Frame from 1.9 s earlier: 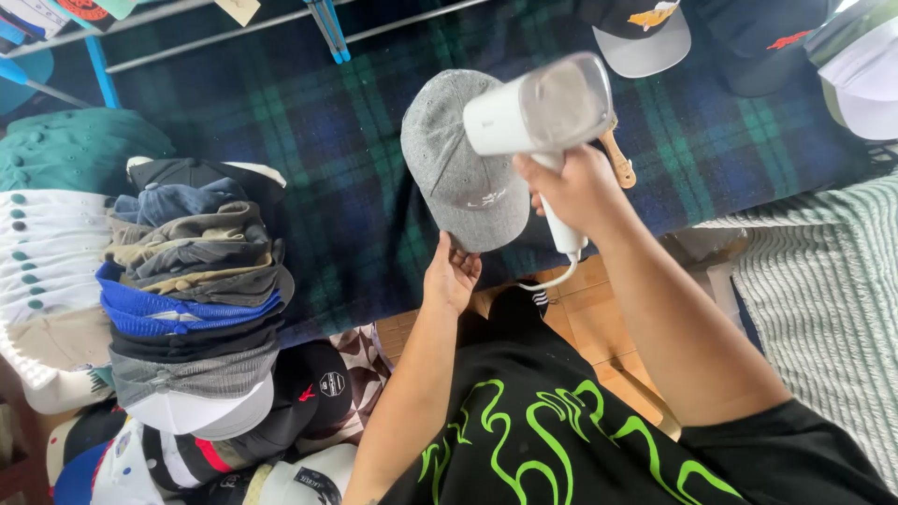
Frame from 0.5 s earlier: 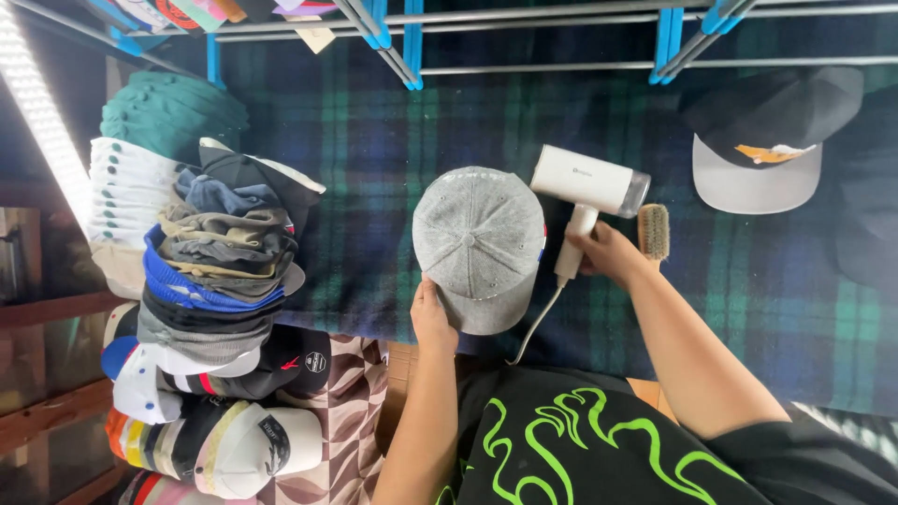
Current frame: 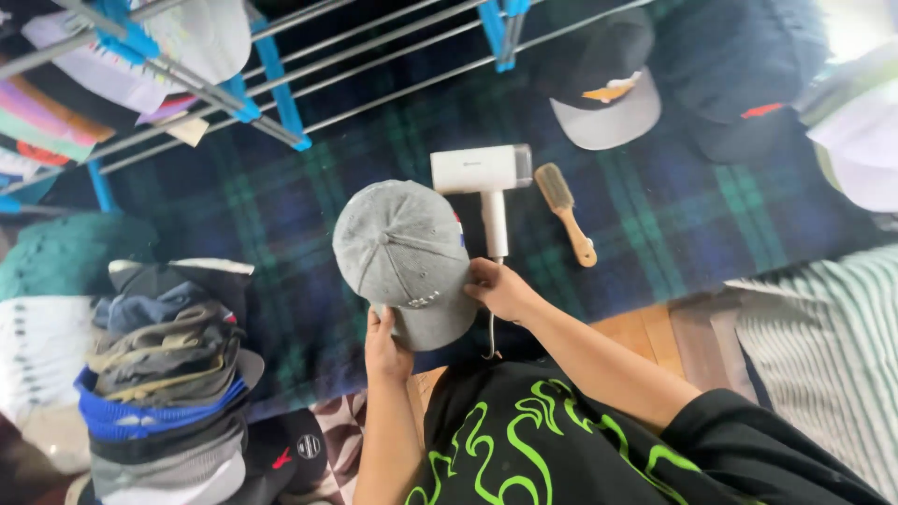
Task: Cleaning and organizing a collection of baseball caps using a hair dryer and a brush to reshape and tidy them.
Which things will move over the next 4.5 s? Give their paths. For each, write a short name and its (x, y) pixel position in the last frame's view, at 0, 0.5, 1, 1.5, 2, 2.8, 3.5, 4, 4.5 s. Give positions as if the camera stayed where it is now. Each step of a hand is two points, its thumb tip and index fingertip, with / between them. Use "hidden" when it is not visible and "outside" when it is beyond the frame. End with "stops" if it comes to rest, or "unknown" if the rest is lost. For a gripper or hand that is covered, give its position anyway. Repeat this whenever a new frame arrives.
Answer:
grey LXH baseball cap: (407, 261) (437, 248) (650, 289) outside outside outside outside outside outside
left hand: (385, 301)/(384, 291) (409, 278)/(405, 260) (518, 232)/(519, 197) outside outside outside (896, 77)/outside outside outside/(885, 43)
right hand: (466, 290)/(463, 277) (511, 257)/(509, 230) (691, 312)/(697, 286) outside outside outside (872, 166)/(876, 178) (871, 165)/(880, 174) (864, 166)/(872, 172)

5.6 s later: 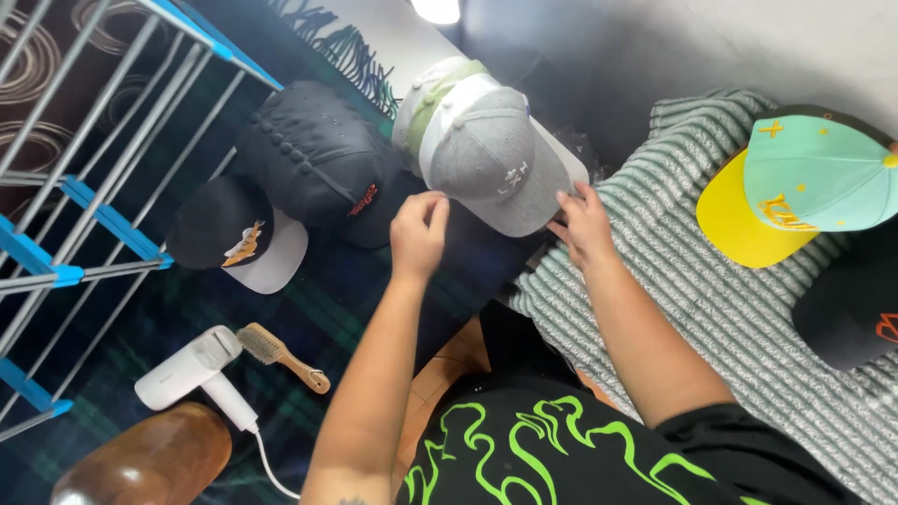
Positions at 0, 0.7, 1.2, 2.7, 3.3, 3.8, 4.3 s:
grey LXH baseball cap: (498, 166) (594, 200) stops
left hand: (446, 203)/(446, 204) (400, 442)/(401, 432) outside outside outside outside outside
right hand: (562, 190)/(581, 182) (447, 392)/(441, 379) outside outside outside outside outside

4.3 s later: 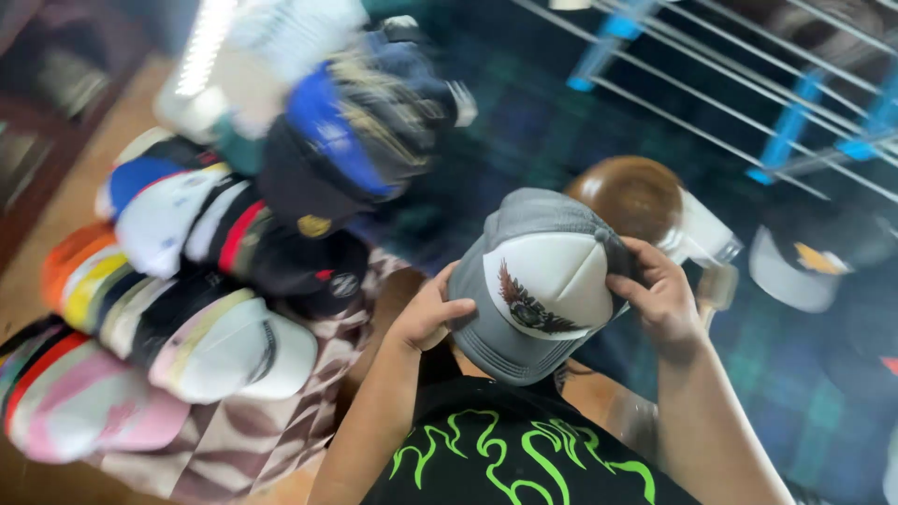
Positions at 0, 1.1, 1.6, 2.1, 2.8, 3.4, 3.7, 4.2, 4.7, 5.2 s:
grey and white trucker caps: (540, 285) (744, 397) (729, 383) (740, 385) (735, 376) (766, 393) stops
stack of black caps with red logo: (870, 316) (870, 316) (870, 316) (870, 316) (870, 316) (870, 316) (870, 316) (790, 318) (790, 328) (802, 334)
black fish-logo cap with grey brim: (811, 255) (811, 255) (811, 255) (811, 255) (784, 263) outside stops
left hand: (484, 314)/(478, 261) (753, 423)/(701, 382) (733, 412)/(680, 385) (732, 405)/(678, 379) (730, 411)/(683, 378) (856, 384)/(839, 365) outside outside outside outside
right hand: (605, 282)/(602, 244) (779, 457)/(789, 437) (763, 438)/(765, 430) (825, 355)/(823, 346) (757, 305)/(786, 316) (873, 449)/(871, 449) (890, 448)/(865, 435) outside/(884, 437) outside outside

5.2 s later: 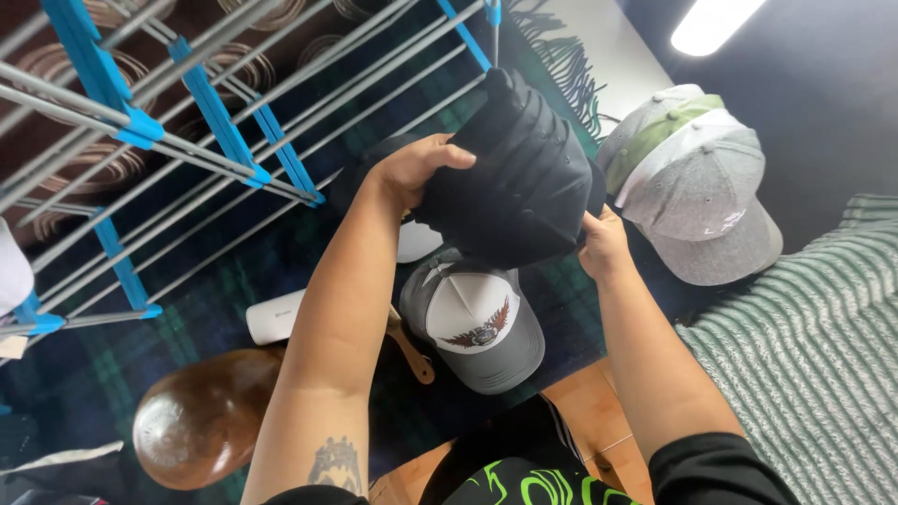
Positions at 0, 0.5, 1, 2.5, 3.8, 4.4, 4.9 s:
stack of black caps with red logo: (508, 175) (558, 262) (745, 339) outside outside outside outside
left hand: (474, 162)/(485, 155) (544, 253)/(554, 220) outside/(876, 313) outside outside outside (574, 369)/(574, 350)
right hand: (564, 205)/(576, 201) (623, 335)/(608, 318) (779, 453)/(780, 427) outside outside outside (693, 345)/(679, 324)

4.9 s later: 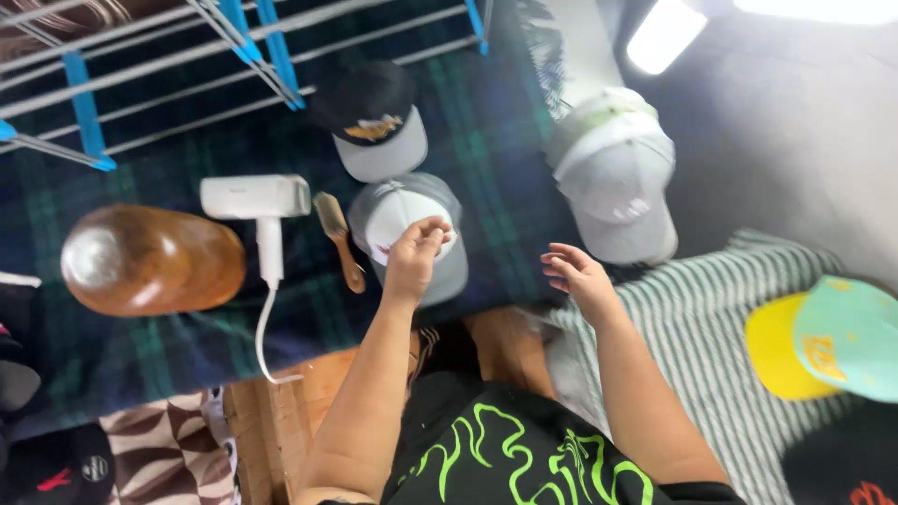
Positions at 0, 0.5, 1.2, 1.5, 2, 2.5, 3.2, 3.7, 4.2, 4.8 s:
black fish-logo cap with grey brim: (369, 121) (356, 151) (439, 160) (575, 247) (721, 307) (732, 327) (713, 334) (699, 344) (736, 339) (719, 359)
mint and yellow cap nested with brown cap: (828, 339) (828, 339) (828, 339) (828, 339) (828, 339) (828, 339) (828, 339) (828, 339) (828, 339) (805, 325)
left hand: (439, 232)/(445, 222) (317, 177)/(299, 178) (389, 170)/(389, 156) (530, 247)/(535, 234) (696, 317)/(679, 278) (754, 266)/(739, 282) (667, 332)/(675, 317) (676, 331)/(674, 303) (699, 318)/(690, 299) (687, 306)/(687, 298)
right hand: (555, 259)/(553, 245) (396, 159)/(408, 156) (463, 202)/(468, 186) (588, 294)/(594, 278) (758, 390)/(788, 390) (825, 386)/(797, 391) (707, 405)/(727, 406) (685, 397)/(698, 397) (720, 394)/(722, 399) (713, 408)/(723, 402)

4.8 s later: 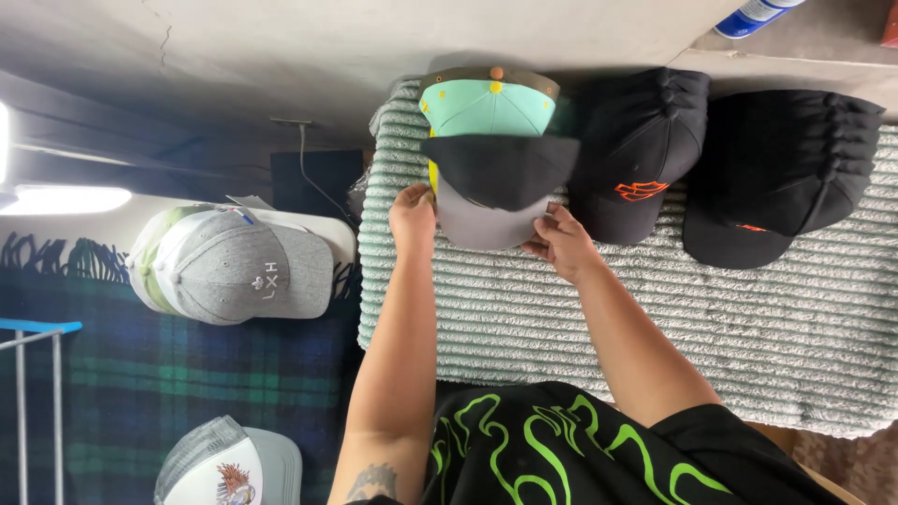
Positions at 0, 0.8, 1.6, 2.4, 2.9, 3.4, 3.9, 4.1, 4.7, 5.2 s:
grey and white trucker caps: (227, 467) (227, 467) (227, 467) (227, 467) (227, 467) (227, 467) (227, 467) (227, 467) outside outside
black fish-logo cap with grey brim: (497, 187) (599, 174) (563, 119) (470, 70) (470, 70) (470, 70) (470, 70) hidden hidden hidden
mint and yellow cap nested with brown cap: (485, 109) (496, 136) (370, 189) (456, 140) (462, 137) (506, 159) stops
left hand: (428, 195)/(425, 186) (466, 172)/(445, 169) (349, 238)/(334, 220) (414, 179)/(397, 167) (420, 171)/(401, 176) (401, 236)/(386, 231) (309, 459)/(309, 446) outside outside (243, 486)/(240, 493)
right hand: (535, 220)/(537, 205) (595, 212)/(584, 211) (576, 182)/(577, 177) (517, 180)/(516, 172) (497, 180)/(512, 152) (505, 206)/(525, 173) (364, 339)/(356, 320) (327, 391)/(318, 376) (301, 428)/(295, 404) (264, 402)/(251, 380)

